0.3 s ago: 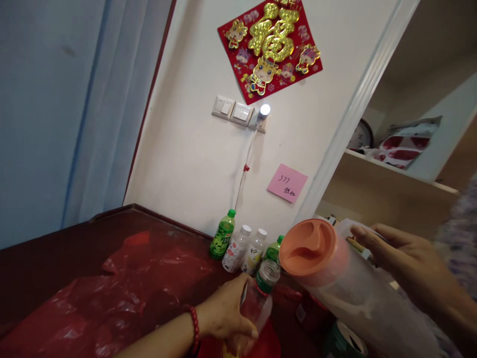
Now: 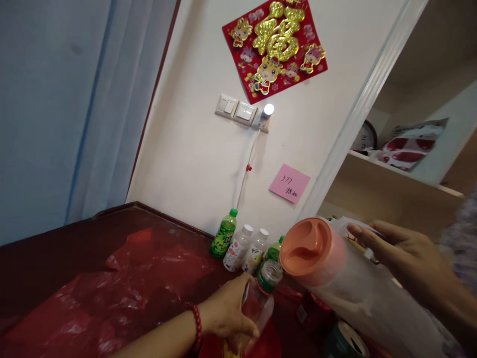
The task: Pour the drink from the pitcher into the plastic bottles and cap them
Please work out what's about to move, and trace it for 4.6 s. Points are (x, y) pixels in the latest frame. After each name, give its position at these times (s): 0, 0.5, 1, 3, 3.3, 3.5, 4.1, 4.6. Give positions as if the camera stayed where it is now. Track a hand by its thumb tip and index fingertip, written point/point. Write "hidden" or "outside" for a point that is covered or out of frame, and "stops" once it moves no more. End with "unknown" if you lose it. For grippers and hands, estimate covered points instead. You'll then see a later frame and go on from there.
clear pitcher with orange lid: (361, 290) (361, 284) (361, 281) hidden hidden (356, 274) stops
right hand: (351, 226)/(350, 243) (344, 223)/(349, 237) (339, 221)/(348, 235) unknown

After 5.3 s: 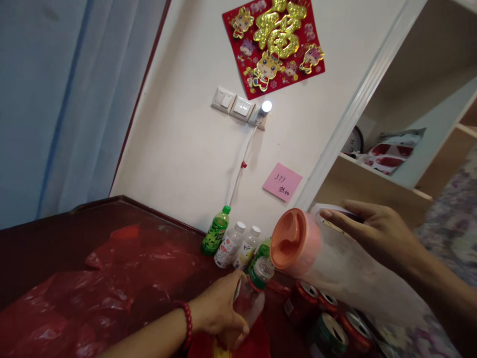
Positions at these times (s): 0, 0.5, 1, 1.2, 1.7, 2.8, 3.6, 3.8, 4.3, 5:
clear pitcher with orange lid: (345, 267) (345, 267) (345, 267) (345, 267) (345, 266) (344, 267) (341, 266) (340, 266) (338, 263) (329, 264)
right hand: (322, 211)/(338, 229) (322, 213)/(337, 230) (322, 213)/(338, 230) (321, 213)/(338, 229) (319, 212)/(339, 230) (319, 213)/(332, 227) (315, 214)/(341, 232) (312, 214)/(338, 231) (303, 207)/(325, 224) (304, 209)/(329, 227)

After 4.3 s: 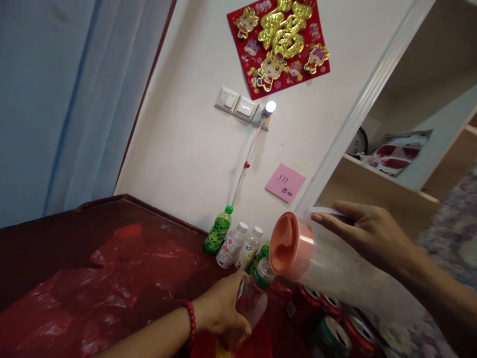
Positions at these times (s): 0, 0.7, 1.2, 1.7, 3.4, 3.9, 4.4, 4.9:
clear pitcher with orange lid: (342, 266) (338, 266) (340, 300) (310, 308) (311, 317) stops
white bottle cap: hidden hidden hidden hidden (290, 304) (268, 264) stops
left hand: (253, 339)/(258, 286) (245, 330)/(254, 288) (251, 320)/(259, 285) (255, 316)/(261, 281) (257, 330)/(260, 285) (253, 331)/(258, 285) (254, 334)/(258, 286) (252, 335)/(256, 286)
right hand: (308, 209)/(330, 226) (309, 211)/(334, 229) (362, 250)/(375, 283) (360, 300)/(349, 319) (300, 322)/(286, 298) (278, 268)/(264, 255) (275, 268)/(263, 256) (278, 266)/(268, 263)

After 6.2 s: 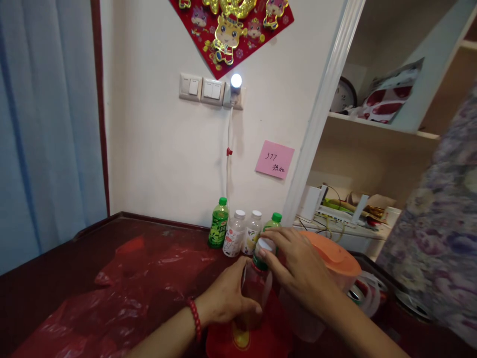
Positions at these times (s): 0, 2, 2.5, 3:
clear plastic bottle with green neck band: (256, 283) (227, 238) stops
white bottle cap: (265, 246) (228, 208) stops
left hand: (261, 313)/(261, 268) (225, 231)/(209, 213) (248, 250)/(236, 244) (249, 296)/(222, 313)

